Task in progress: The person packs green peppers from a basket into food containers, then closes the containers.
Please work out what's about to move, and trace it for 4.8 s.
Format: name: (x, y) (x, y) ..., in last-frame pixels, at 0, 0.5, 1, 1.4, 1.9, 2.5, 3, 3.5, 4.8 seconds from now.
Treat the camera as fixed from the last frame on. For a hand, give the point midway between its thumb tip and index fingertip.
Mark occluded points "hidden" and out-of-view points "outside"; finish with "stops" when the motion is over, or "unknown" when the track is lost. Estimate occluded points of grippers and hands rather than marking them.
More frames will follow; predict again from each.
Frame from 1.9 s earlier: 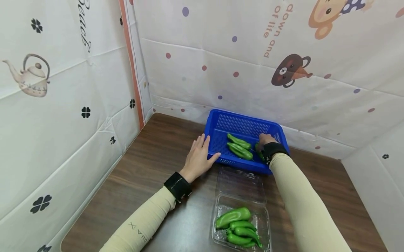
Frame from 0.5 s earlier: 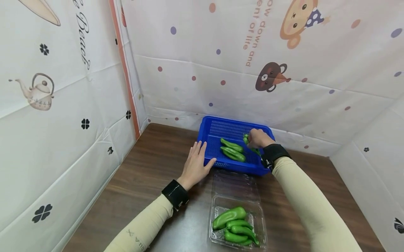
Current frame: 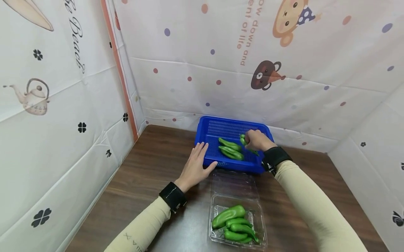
pair of small green peppers: (246, 142) (246, 143) (244, 145) (244, 153) (242, 168) (241, 183) (241, 196) (241, 205) (237, 207)
left hand: (213, 154) (217, 157) (221, 163) (221, 166) (222, 174) (225, 184) (227, 193) (229, 204) (225, 212)
right hand: (250, 145) (249, 148) (248, 150) (245, 159) (244, 175) (244, 191) (244, 204) (244, 213) (239, 215)

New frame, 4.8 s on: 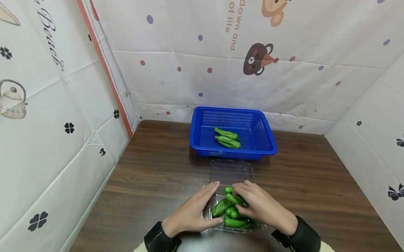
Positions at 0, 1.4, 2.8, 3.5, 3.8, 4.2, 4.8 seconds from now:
left hand: (222, 203) (221, 209) (222, 196) (218, 174) (217, 167) (213, 159) (208, 148)
right hand: (237, 204) (237, 206) (234, 201) (229, 171) (229, 159) (229, 147) (228, 135)

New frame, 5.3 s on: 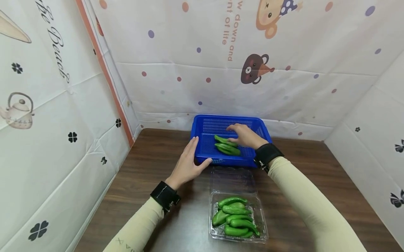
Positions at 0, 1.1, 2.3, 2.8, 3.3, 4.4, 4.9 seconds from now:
right hand: (228, 136) (229, 137) (228, 141) (229, 142) (229, 143) (232, 140) (237, 139)

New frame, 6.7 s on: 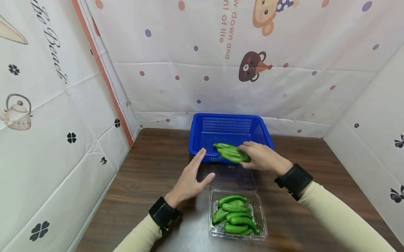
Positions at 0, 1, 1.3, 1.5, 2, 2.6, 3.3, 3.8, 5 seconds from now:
large green pepper: (234, 155) (237, 173) (237, 178) (238, 181) (238, 187) (236, 193) (235, 198) (236, 200) (236, 201)
left hand: (210, 162) (215, 177) (216, 180) (216, 182) (216, 185) unknown
right hand: (241, 159) (244, 178) (244, 183) (245, 186) (246, 192) (244, 197) (241, 202) (241, 205) (241, 207)

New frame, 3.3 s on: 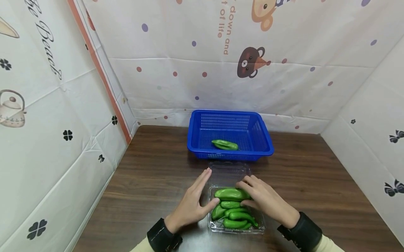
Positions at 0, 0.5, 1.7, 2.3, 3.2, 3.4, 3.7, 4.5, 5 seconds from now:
left hand: (216, 186) (217, 187) (218, 188) (218, 185) (210, 170) (208, 165) (205, 160) (197, 147) (195, 143)
right hand: (240, 198) (240, 202) (240, 203) (235, 191) (232, 163) (231, 156) (229, 147) (227, 138) (226, 138)

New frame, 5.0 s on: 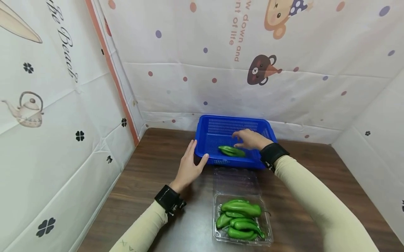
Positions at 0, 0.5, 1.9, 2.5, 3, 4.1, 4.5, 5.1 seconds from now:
long green pepper: (232, 151) (232, 151) (230, 150) (229, 151) (229, 150) (232, 145) (233, 143) (236, 144)

